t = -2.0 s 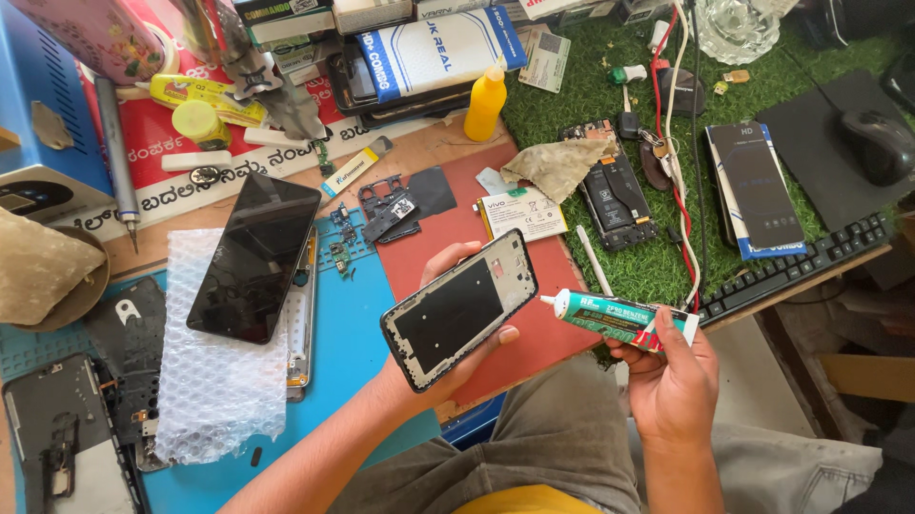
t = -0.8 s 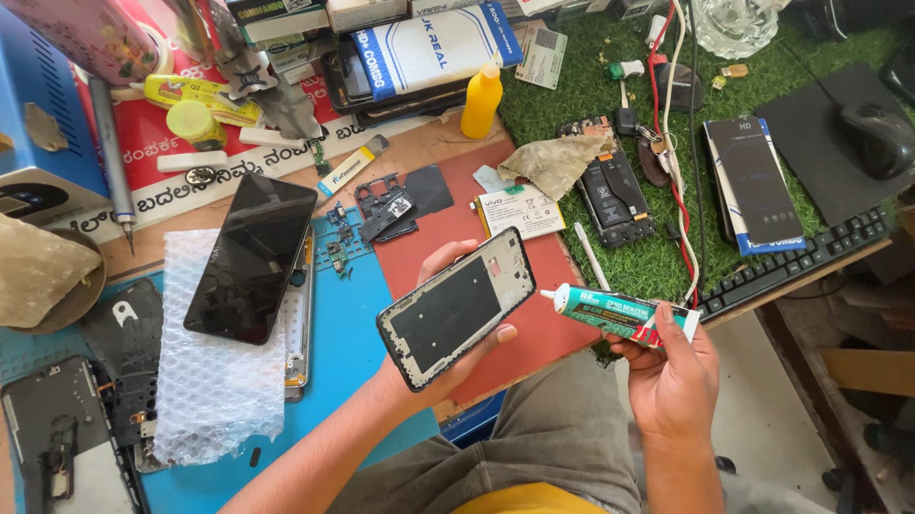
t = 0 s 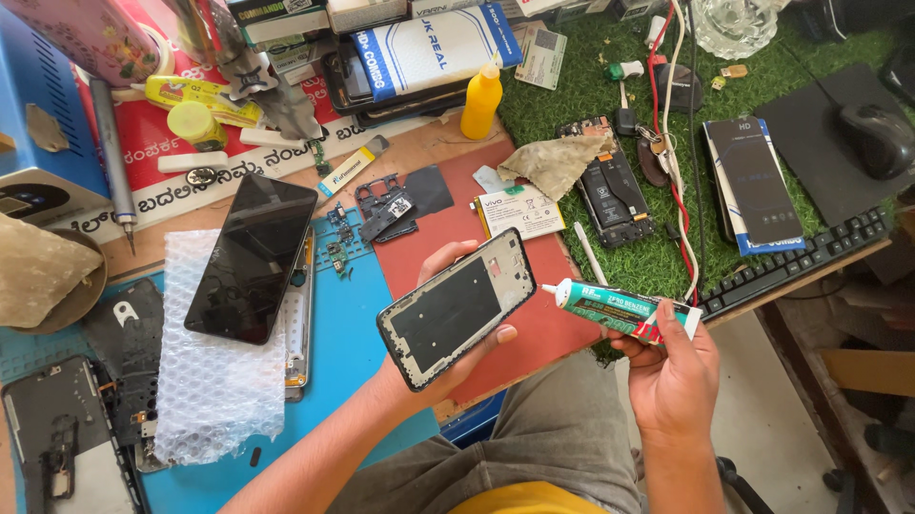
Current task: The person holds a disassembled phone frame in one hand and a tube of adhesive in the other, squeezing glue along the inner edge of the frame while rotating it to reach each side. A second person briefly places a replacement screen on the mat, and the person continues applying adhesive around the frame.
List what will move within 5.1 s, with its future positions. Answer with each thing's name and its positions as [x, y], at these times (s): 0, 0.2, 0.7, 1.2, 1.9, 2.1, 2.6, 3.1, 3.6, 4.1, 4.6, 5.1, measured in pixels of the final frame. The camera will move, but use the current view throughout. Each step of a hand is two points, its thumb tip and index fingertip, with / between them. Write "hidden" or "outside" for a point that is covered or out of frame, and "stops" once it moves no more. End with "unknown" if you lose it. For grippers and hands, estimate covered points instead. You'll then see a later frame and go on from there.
green and white adhesive tube: [622, 311] [622, 310] [622, 310] [622, 309] [622, 306] [622, 305] [623, 306] [620, 302] [619, 299] stops
right hand: [672, 306]/[650, 303] [672, 306]/[651, 302] [671, 306]/[652, 299] [672, 304]/[651, 300] [671, 304]/[650, 295] [670, 302]/[649, 298] [672, 304]/[652, 297] [670, 299]/[651, 295] [668, 295]/[651, 288] stops

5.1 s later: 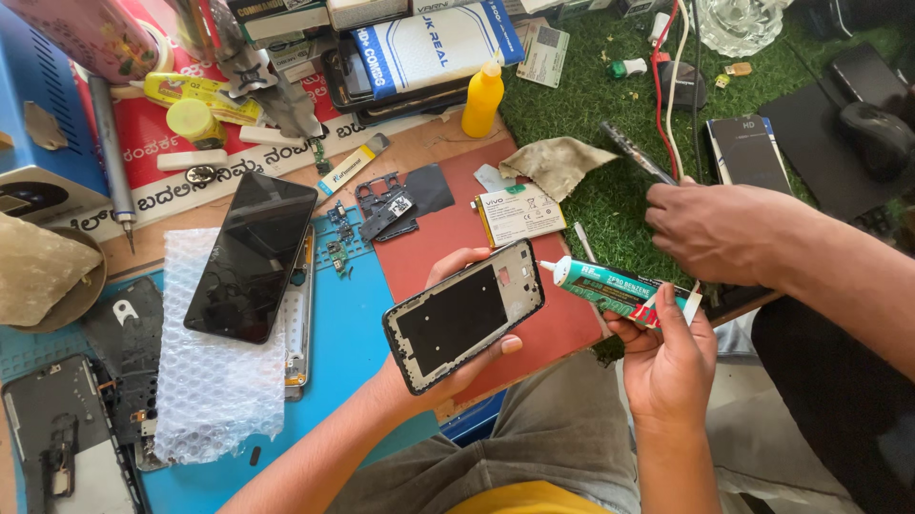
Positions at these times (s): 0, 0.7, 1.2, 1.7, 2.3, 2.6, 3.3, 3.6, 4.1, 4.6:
disassembled phone frame: [463, 316] [464, 317] [465, 317] [466, 318] [467, 319] [467, 319] [465, 325] [457, 303] [470, 339] [471, 347]
green and white adhesive tube: [620, 293] [621, 288] [622, 285] [623, 283] [623, 280] [623, 279] [638, 312] [636, 349] [622, 389] [620, 401]
left hand: [519, 344]/[484, 254] [522, 345]/[484, 252] [521, 345]/[483, 253] [520, 347]/[492, 258] [521, 349]/[489, 255] [519, 349]/[493, 260] [503, 386]/[511, 295] [482, 350]/[473, 240] [468, 394]/[469, 247] [463, 403]/[486, 246]
right hand: [670, 290]/[656, 284] [672, 287]/[656, 280] [672, 283]/[655, 283] [674, 282]/[653, 282] [674, 279]/[653, 277] [674, 279]/[656, 279] [703, 313]/[678, 311] [697, 346]/[670, 344] [680, 371]/[652, 363] [680, 376]/[652, 372]

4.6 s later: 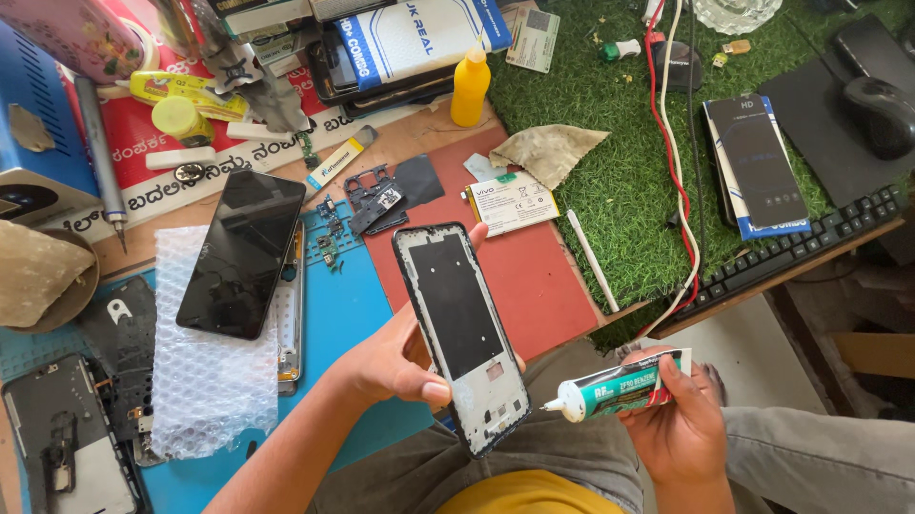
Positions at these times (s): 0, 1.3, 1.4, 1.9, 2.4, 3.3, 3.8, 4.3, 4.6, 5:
green and white adhesive tube: [618, 388] [612, 383] [612, 383] [613, 382] [610, 379] [613, 375] [612, 375] [610, 372] stops
left hand: [451, 394]/[476, 236] [464, 380]/[481, 251] stops
right hand: [677, 362]/[648, 358] [665, 359]/[637, 357] [667, 359]/[637, 357] [665, 358]/[638, 357] [664, 354]/[635, 354] [665, 351]/[635, 353] [664, 351]/[635, 352] [662, 348]/[633, 350] stops

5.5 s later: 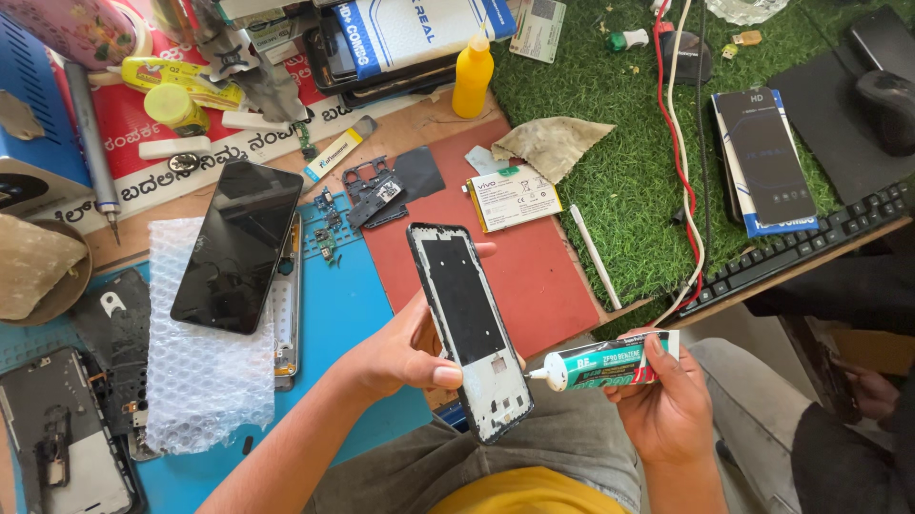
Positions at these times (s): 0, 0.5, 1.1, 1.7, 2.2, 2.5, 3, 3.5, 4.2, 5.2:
disassembled phone frame: [469, 330] [469, 330] [470, 331] [469, 331] [469, 331] [469, 331] [484, 375] [484, 403] [517, 393] [470, 345]
green and white adhesive tube: [608, 363] [607, 361] [607, 358] [607, 358] [610, 362] [610, 362] [664, 306] [579, 247] [548, 216] [527, 189]
left hand: [461, 375]/[484, 249] [459, 376]/[486, 249] [460, 375]/[484, 250] [460, 377]/[485, 251] [460, 378]/[486, 250] [460, 377]/[487, 249] [434, 422]/[533, 304] [429, 421]/[519, 382] [467, 390]/[543, 376] [536, 381]/[473, 254]
right hand: [661, 341]/[636, 340] [661, 338]/[633, 340] [662, 336]/[633, 338] [662, 336]/[634, 339] [665, 341]/[639, 342] [665, 339]/[637, 339] [725, 312]/[683, 292] [630, 237]/[580, 223] [612, 217]/[566, 204] [597, 200]/[535, 204]

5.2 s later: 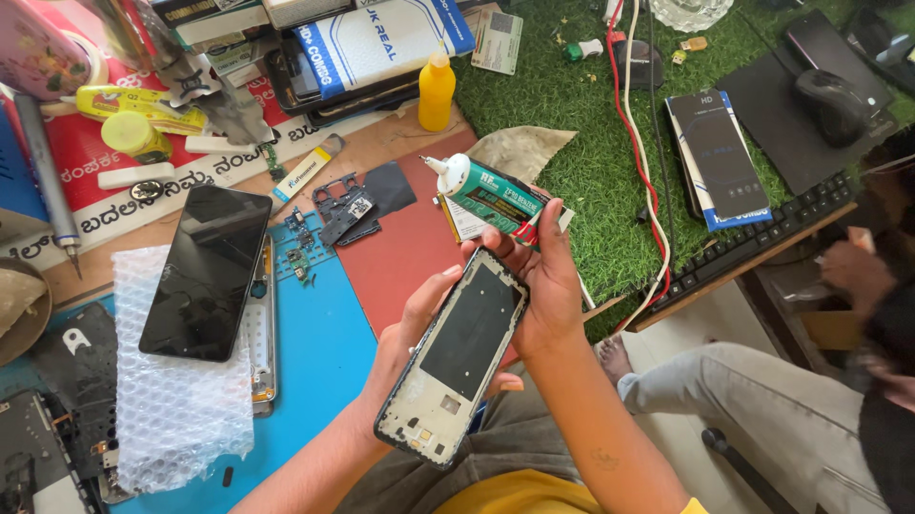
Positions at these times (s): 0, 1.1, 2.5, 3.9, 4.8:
disassembled phone frame: [452, 357] [443, 339] stops
green and white adhesive tube: [497, 198] [571, 382] [567, 372] [569, 366] [575, 362]
left hand: [519, 387]/[449, 266] [512, 355]/[435, 254] [509, 360]/[434, 254] [509, 357]/[435, 252] [502, 349]/[438, 252]
right hand: [566, 206]/[506, 212] [623, 351]/[595, 349] [620, 342]/[591, 341] [622, 337]/[597, 338] [629, 333]/[605, 332]

